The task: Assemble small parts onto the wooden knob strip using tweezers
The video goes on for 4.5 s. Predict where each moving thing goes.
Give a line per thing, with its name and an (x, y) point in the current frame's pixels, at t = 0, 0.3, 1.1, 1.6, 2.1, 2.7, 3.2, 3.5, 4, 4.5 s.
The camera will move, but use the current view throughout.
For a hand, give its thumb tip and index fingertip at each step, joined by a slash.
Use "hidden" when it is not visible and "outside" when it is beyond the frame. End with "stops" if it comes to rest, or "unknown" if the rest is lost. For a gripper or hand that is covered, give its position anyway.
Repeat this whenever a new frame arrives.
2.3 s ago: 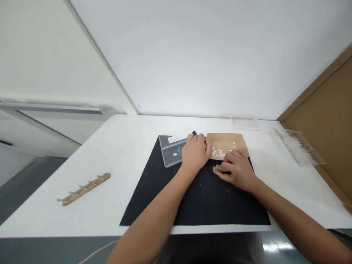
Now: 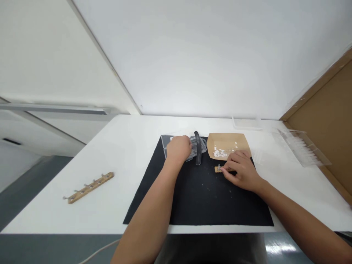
black nail file: (199, 148) (199, 148) (199, 148) (199, 148) (199, 148) (201, 141) (210, 129) (226, 132) (236, 143) (238, 146)
clear artificial nail tip: hidden hidden (227, 156) (230, 155) (236, 153) (233, 153) (236, 150) (235, 154) (238, 151) (241, 147)
left hand: (189, 145)/(189, 147) (186, 146)/(188, 148) (224, 156)/(225, 156) (231, 157)/(231, 157) (198, 139)/(196, 138) (201, 145)/(197, 148) (202, 135)/(202, 134) (214, 139)/(215, 138) (225, 149)/(225, 146) (228, 153)/(228, 149)
right hand: (224, 168)/(228, 172) (224, 167)/(228, 172) (228, 160)/(228, 153) (234, 157)/(233, 157) (240, 154)/(241, 152) (237, 155)/(234, 155) (239, 151)/(242, 152) (236, 155)/(239, 156) (240, 151)/(239, 154) (242, 149)/(242, 151)

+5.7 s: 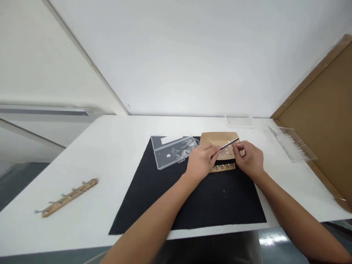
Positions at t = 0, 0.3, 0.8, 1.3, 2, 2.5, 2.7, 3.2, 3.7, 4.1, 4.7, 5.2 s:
clear artificial nail tip: (233, 144) (228, 146) (227, 146) (226, 147) (228, 143) (226, 145) (225, 147) (229, 143) (228, 144) (226, 145) stops
right hand: (234, 146)/(236, 149) (229, 148)/(232, 152) (229, 147)/(231, 151) (228, 147)/(231, 151) (227, 147)/(230, 150) (227, 146)/(230, 151) (227, 146)/(229, 151) (228, 145)/(231, 150) (228, 145)/(230, 150) (228, 146)/(231, 151) stops

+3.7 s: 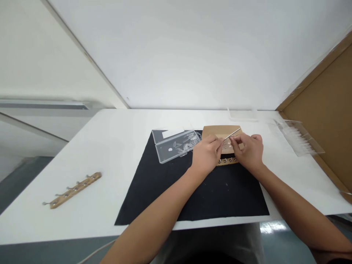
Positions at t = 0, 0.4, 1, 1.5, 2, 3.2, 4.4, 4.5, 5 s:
black nail file: (228, 136) (227, 138) (228, 138) (229, 139) (223, 130) (186, 140) stops
clear artificial nail tip: (230, 138) (229, 139) (229, 140) (229, 141) (232, 140) (226, 145) (230, 150) (230, 152) (228, 154)
left hand: (223, 142)/(224, 143) (223, 142)/(224, 142) (224, 144)/(225, 143) (224, 143)/(225, 142) (217, 138)/(220, 137) (224, 145)/(224, 145) (232, 153)/(227, 144) (231, 153)/(226, 146) (230, 157)/(222, 149)
right hand: (231, 139)/(233, 144) (231, 140)/(233, 145) (231, 141)/(234, 146) (230, 143)/(233, 146) (233, 141)/(236, 144) (230, 148)/(236, 152) (227, 153)/(233, 149) (227, 153)/(231, 147) (224, 158)/(227, 151)

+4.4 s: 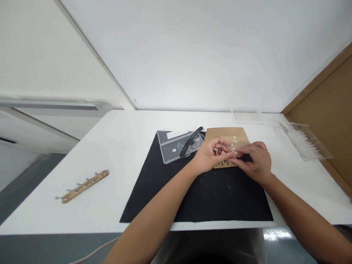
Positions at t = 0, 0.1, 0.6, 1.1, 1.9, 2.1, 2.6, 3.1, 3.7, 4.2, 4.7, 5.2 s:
clear artificial nail tip: (233, 153) (233, 154) (231, 156) (227, 153) (223, 156) (223, 157) (223, 158) hidden hidden hidden hidden hidden
left hand: (235, 155)/(230, 146) (235, 155)/(229, 148) (233, 159)/(226, 151) (228, 152)/(224, 149) (222, 144)/(217, 146) (222, 144)/(217, 146) (224, 145)/(217, 147) (228, 154)/(218, 147) (223, 147)/(213, 143) (191, 132)/(190, 128) (195, 142)/(197, 137) (196, 142)/(195, 140)
right hand: (230, 155)/(237, 151) (230, 155)/(235, 150) (227, 160)/(230, 153) (227, 166)/(229, 156) (221, 168)/(224, 157) (221, 168)/(223, 157) (220, 167)/(223, 157) (220, 168)/(224, 158) (223, 167)/(225, 160) (224, 163)/(229, 164) stops

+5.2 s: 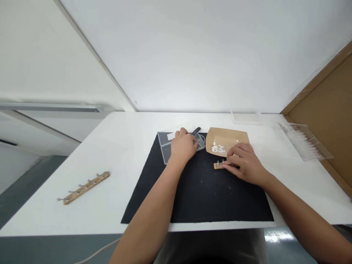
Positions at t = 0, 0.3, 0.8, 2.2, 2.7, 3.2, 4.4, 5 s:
clear artificial nail tip: hidden hidden hidden hidden hidden (200, 138) (228, 144) (232, 151)
left hand: (196, 143)/(195, 141) (197, 141)/(196, 141) (197, 140)/(198, 142) (198, 140)/(198, 135) (197, 139)/(199, 137) (199, 139)/(201, 139) (226, 144)/(228, 143) (235, 151)/(234, 152)
right hand: (224, 164)/(229, 166) (228, 161)/(228, 160) (231, 157)/(230, 156) (231, 157)/(230, 156) (231, 157)/(230, 157) (231, 157)/(230, 156) (231, 154)/(230, 150) (233, 153)/(233, 154)

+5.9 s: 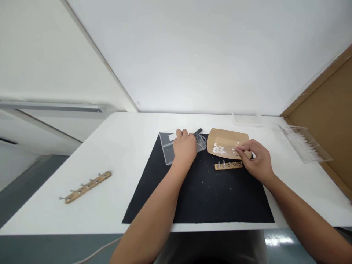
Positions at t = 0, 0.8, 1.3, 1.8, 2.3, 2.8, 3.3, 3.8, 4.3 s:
black nail file: (196, 133) (227, 143) (232, 144) stops
clear artificial nail tip: (237, 147) (237, 147) (239, 145) (238, 143) (240, 141) (238, 143) (239, 143) (236, 145) (233, 146)
left hand: (195, 140)/(192, 141) (221, 146)/(224, 144) (228, 148)/(230, 145) (229, 148)/(230, 146) (229, 148)/(230, 145) (229, 148)/(228, 147) stops
right hand: (238, 150)/(237, 150) (239, 148)/(241, 151) (241, 146)/(243, 150) (242, 145)/(243, 149) (243, 144)/(244, 149) (240, 145)/(242, 149) (239, 145)/(241, 149) (237, 146)/(240, 150) (236, 146)/(239, 150)

